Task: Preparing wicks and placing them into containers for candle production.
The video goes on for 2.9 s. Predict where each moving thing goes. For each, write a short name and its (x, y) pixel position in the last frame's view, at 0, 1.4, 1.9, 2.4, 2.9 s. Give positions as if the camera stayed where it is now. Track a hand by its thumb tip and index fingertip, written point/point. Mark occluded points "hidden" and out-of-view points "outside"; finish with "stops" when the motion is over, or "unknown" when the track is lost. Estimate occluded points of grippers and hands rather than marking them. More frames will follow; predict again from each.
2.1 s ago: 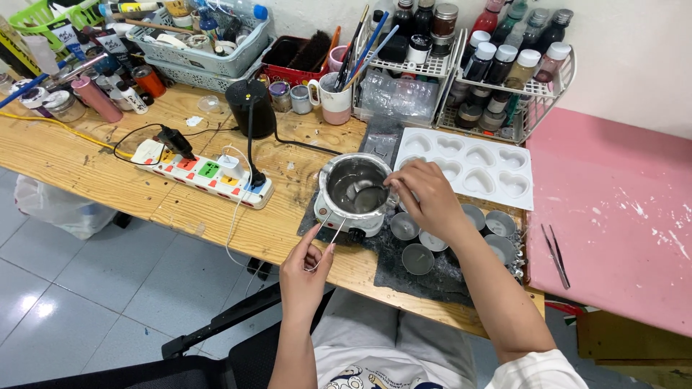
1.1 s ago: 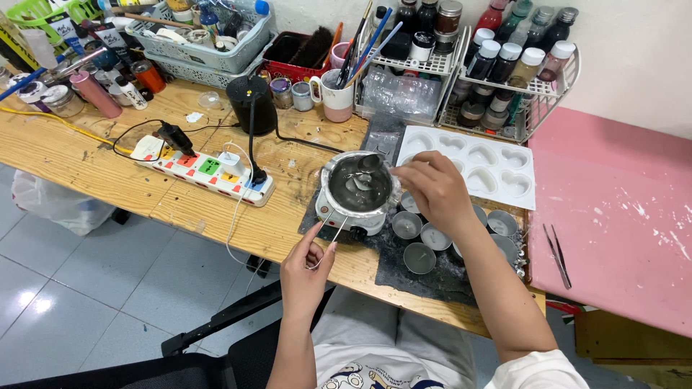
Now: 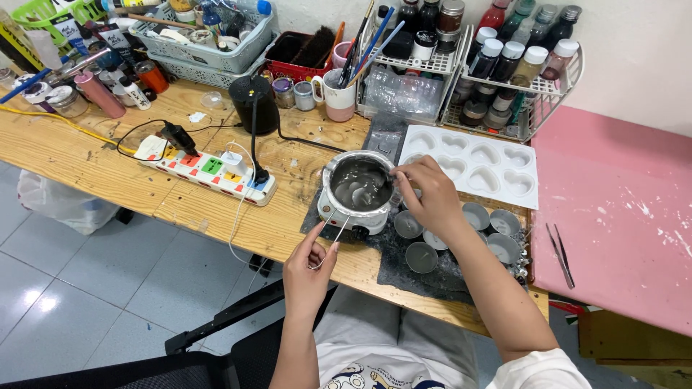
right hand: (399, 176)/(394, 173) (406, 170)/(396, 172) (413, 165)/(404, 165) (403, 179)/(397, 175) (396, 186)/(394, 179)

